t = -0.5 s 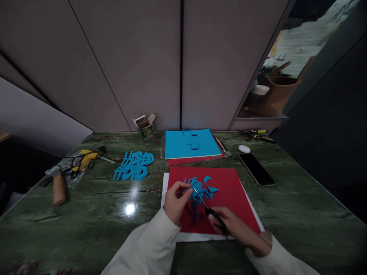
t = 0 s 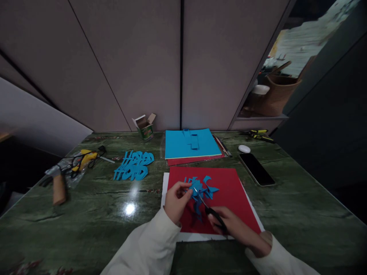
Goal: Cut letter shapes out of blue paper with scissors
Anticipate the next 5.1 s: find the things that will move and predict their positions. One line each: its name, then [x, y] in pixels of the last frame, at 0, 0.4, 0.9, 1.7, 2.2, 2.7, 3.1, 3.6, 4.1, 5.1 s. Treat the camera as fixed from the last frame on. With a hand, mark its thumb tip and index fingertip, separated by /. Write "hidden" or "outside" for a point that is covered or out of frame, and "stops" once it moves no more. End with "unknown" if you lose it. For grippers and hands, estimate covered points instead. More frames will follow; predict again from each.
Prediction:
left hand: [193, 191]/[192, 186] [194, 190]/[192, 188] [194, 191]/[191, 188] [193, 191]/[191, 186] [197, 194]/[193, 189] [197, 194]/[193, 189] [196, 193]/[193, 189] [196, 193]/[191, 190] [193, 189]/[192, 193] [195, 191]/[193, 195]

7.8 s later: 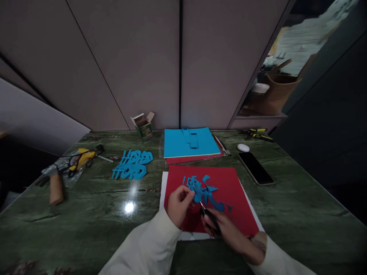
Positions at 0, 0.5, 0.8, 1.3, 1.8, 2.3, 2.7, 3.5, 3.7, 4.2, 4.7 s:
left hand: [195, 192]/[192, 197] [195, 192]/[191, 197] [194, 192]/[192, 197] [195, 192]/[192, 197] [190, 187]/[188, 191] stops

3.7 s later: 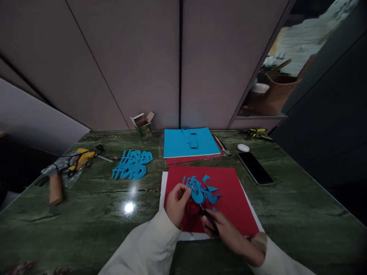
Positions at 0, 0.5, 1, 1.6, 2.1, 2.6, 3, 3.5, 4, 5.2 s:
black-handled scissors: [204, 212] [204, 212] [204, 212] [204, 212] [206, 211] [222, 221] [225, 176] hidden hidden [228, 180]
blue paper lettering cutout: [197, 194] [196, 194] [196, 194] [196, 194] [196, 192] [192, 187] [190, 186] [196, 178] [199, 184] [209, 212]
left hand: [190, 189]/[190, 193] [190, 189]/[189, 192] [190, 189]/[189, 193] [190, 189]/[189, 193] [189, 188]/[187, 192] [184, 182]/[181, 187] [180, 179]/[177, 183] [185, 176]/[182, 178] [183, 178]/[185, 185] [207, 198]/[204, 191]
right hand: [201, 217]/[204, 227] [200, 217]/[206, 227] [200, 217]/[205, 228] [200, 217]/[206, 228] [203, 215]/[205, 226] [222, 224]/[224, 230] [227, 185]/[230, 183] [216, 174]/[216, 171] [213, 182]/[208, 180] [206, 191]/[205, 188]

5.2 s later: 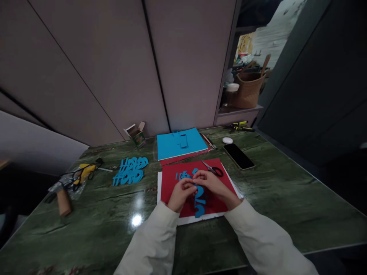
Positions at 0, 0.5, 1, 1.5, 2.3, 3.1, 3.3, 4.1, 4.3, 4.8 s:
blue paper lettering cutout: [199, 199] [200, 200] [196, 200] [196, 200] [198, 199] [197, 200] [191, 197] [196, 202] stops
left hand: [196, 187]/[194, 182] [196, 187]/[195, 180] [191, 182]/[191, 183] [190, 181]/[190, 182] [192, 183]/[189, 178] [192, 182]/[192, 176] [191, 181]/[191, 176] [192, 183]/[191, 177] stops

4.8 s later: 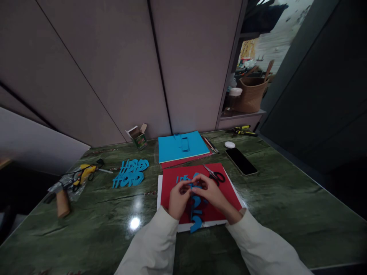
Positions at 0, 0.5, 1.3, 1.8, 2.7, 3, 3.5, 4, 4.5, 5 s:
blue paper lettering cutout: [196, 208] [196, 208] [197, 207] [198, 207] [191, 206] [202, 207] [202, 205] [202, 200] [201, 201] [198, 198]
left hand: [194, 189]/[193, 182] [192, 189]/[192, 182] [193, 188]/[192, 180] [192, 186]/[192, 181] [188, 185]/[184, 182] [191, 187]/[188, 184] [190, 186]/[189, 184] [188, 184]/[189, 182] stops
right hand: [193, 189]/[193, 183] [195, 187]/[193, 182] [195, 184]/[193, 185] [197, 181]/[196, 183] [196, 181]/[195, 183] [194, 185]/[195, 187] [193, 185]/[195, 187] [196, 182]/[196, 178] [193, 188]/[193, 183] [196, 182]/[196, 185]

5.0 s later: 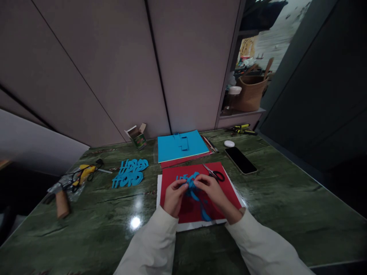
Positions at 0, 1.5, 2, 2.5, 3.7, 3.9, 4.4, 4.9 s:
blue paper lettering cutout: [197, 198] [196, 194] [192, 197] [189, 188] [192, 188] [190, 182] [195, 193] [195, 192]
left hand: [188, 185]/[186, 181] [186, 182]/[184, 175] [189, 185]/[183, 176] [187, 183]/[181, 176] [186, 182]/[184, 176] [193, 187]/[188, 177] [191, 185]/[193, 184] [192, 186]/[191, 188]
right hand: [195, 182]/[196, 184] [196, 178]/[197, 183] [195, 180]/[196, 183] [192, 188]/[192, 186] [192, 186]/[193, 184] [194, 183]/[196, 183] [195, 183]/[195, 180] [196, 181]/[198, 176]

